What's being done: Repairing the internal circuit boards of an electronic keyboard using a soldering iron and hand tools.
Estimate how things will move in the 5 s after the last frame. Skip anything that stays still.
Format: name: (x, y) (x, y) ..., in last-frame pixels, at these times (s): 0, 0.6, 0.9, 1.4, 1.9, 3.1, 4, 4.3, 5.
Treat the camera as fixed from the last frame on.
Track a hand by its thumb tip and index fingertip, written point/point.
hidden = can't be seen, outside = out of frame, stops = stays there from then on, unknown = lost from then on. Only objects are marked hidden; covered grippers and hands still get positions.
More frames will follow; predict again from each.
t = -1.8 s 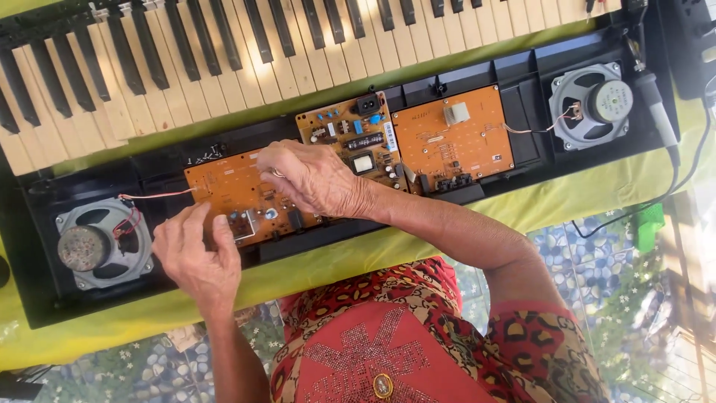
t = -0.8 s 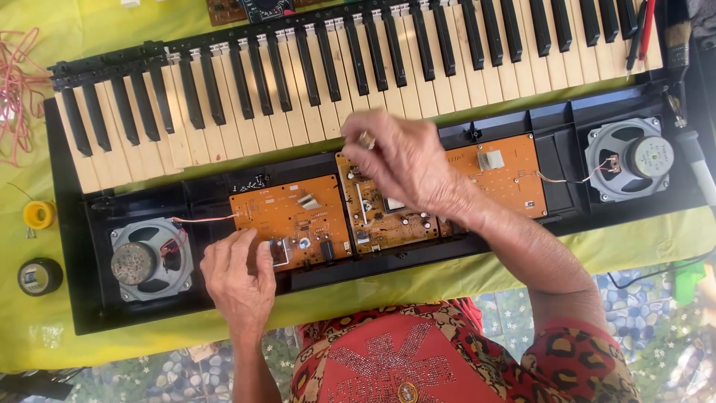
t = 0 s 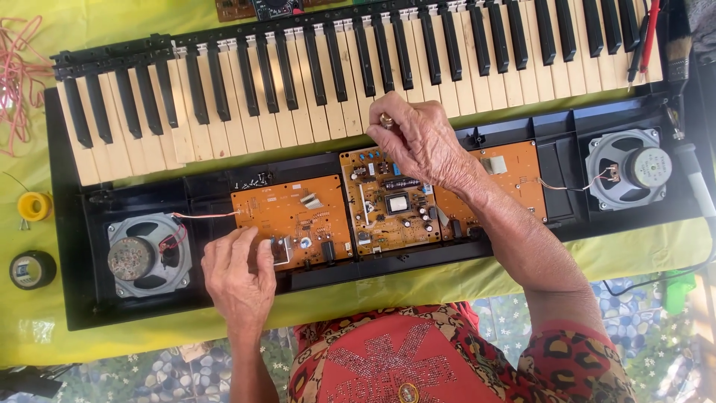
slim metal screwdriver with brass cap: (386, 122) (399, 116) (401, 117) (399, 125) (404, 133) (390, 139) (395, 136) stops
left hand: (265, 241)/(255, 230) (263, 241)/(256, 232) (258, 241)/(250, 231) (263, 238)/(252, 224) (321, 204)/(303, 182) (157, 260)/(147, 246) (162, 260)/(158, 247) (165, 256)/(157, 245) (167, 256)/(156, 245)
right hand: (373, 123)/(377, 124) (385, 120)/(388, 118) (388, 112)/(388, 106) (381, 119)/(386, 117) (379, 118)/(389, 121) stops

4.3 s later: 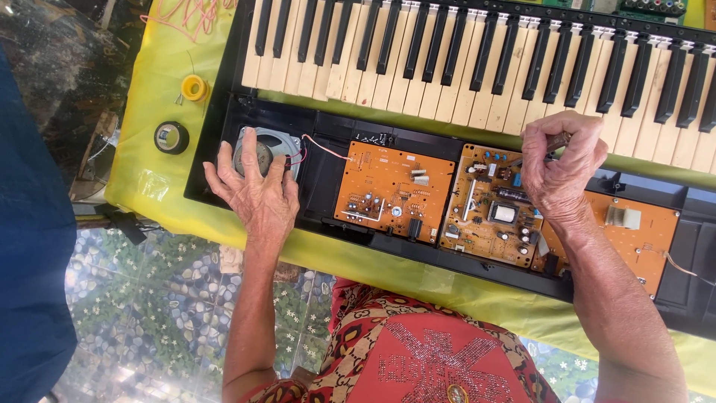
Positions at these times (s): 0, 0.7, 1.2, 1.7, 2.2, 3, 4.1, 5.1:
slim metal screwdriver with brass cap: (545, 148) (550, 148) (544, 144) (542, 138) (506, 141) (410, 143) (414, 134) (453, 132)
left hand: (287, 172)/(283, 160) (286, 172)/(282, 160) (291, 167)/(284, 157) (399, 212)/(386, 176) (404, 212)/(390, 175) (402, 209)/(390, 179) (370, 156)/(376, 142) (370, 139)/(374, 134)
right hand: (542, 128)/(547, 129) (539, 123)/(547, 133) (529, 122)/(541, 129) (552, 124)/(550, 120) (503, 139)/(511, 125) (409, 146)/(412, 139) (417, 137)/(420, 133) (446, 130)/(454, 123)

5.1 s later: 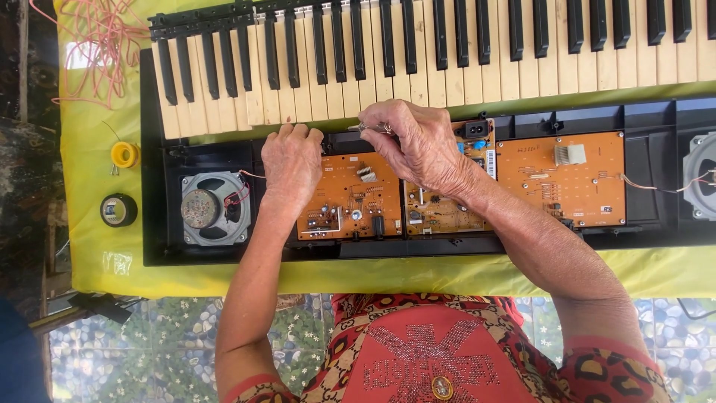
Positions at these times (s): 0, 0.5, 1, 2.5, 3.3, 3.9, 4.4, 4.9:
slim metal screwdriver with brass cap: (370, 128) (370, 131) (372, 131) (436, 169) (447, 189) (489, 220) (488, 225) (457, 192)
left hand: (313, 151)/(315, 146) (315, 153)/(319, 142) (311, 151)/(314, 142) (347, 212)/(347, 214) (363, 257)/(351, 242) (361, 255)/(355, 252) (354, 250)/(356, 256) (357, 255)/(355, 252)
right hand: (364, 128)/(368, 119) (363, 131)/(364, 122) (364, 132)/(364, 122) (347, 210)/(336, 204) (377, 236)/(385, 235) (428, 262)/(430, 259) (429, 254)/(426, 249) (395, 225)/(394, 229)

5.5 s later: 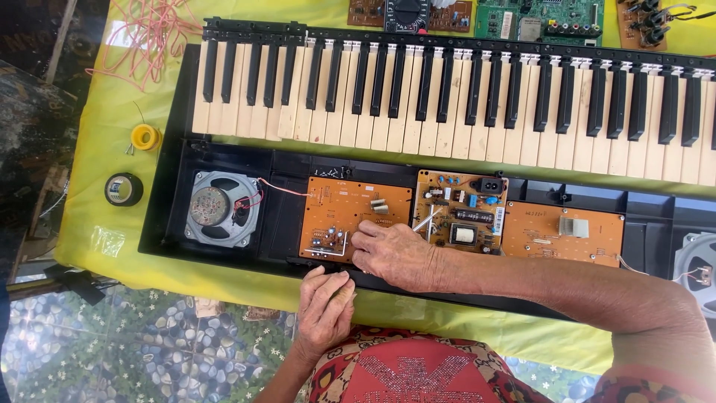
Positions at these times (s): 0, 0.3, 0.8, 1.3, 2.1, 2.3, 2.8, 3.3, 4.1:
left hand: (352, 291)/(353, 283) (341, 292)/(352, 284) (342, 293)/(352, 284) (340, 298)/(351, 284) (346, 287)/(349, 279) (346, 288)/(346, 277) (344, 283)/(349, 277) (350, 289)/(345, 279) (348, 290)/(346, 281)
right hand: (360, 257)/(366, 259) (360, 261)/(364, 258) (362, 257)/(366, 257) (355, 262)/(365, 261) (346, 276)/(334, 281) (344, 277)/(335, 279) (338, 278)/(345, 279) (355, 255)/(360, 256) (362, 259)/(360, 255)

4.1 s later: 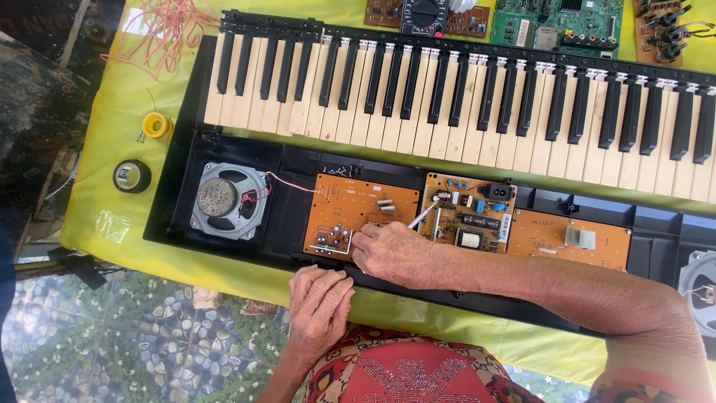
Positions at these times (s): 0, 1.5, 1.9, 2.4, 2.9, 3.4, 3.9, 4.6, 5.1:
slim metal screwdriver with brass cap: (412, 225) (411, 224) (414, 228) (416, 226) (410, 224) (409, 225) (408, 226) (412, 225) (392, 261)
right hand: (367, 258)/(365, 254) (359, 259)/(372, 259) (361, 255)/(373, 260) (361, 257)/(372, 258) (358, 262)/(371, 260) (361, 263)/(370, 261) (359, 267)/(372, 266) (357, 267)/(372, 265) (367, 265)/(372, 254)

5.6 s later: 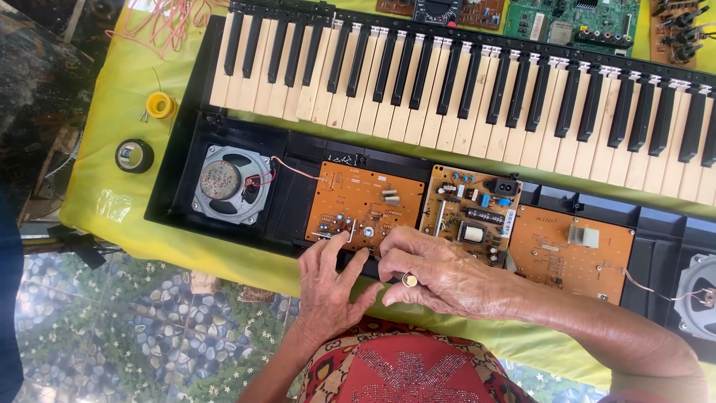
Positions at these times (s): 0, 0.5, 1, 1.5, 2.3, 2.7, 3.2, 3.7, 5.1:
slim metal screwdriver with brass cap: (409, 279) (410, 269) (410, 264) (411, 266) stops
left hand: (380, 284)/(364, 249) (388, 285)/(366, 251) (385, 282)/(363, 250) (383, 280)/(366, 248) (380, 279)/(368, 248) (377, 279)/(367, 248) (372, 279)/(367, 248) (369, 279)/(365, 251) (364, 280)/(367, 258)
right hand: (387, 298)/(387, 280) (388, 287)/(388, 269) (387, 278)/(387, 267) stops

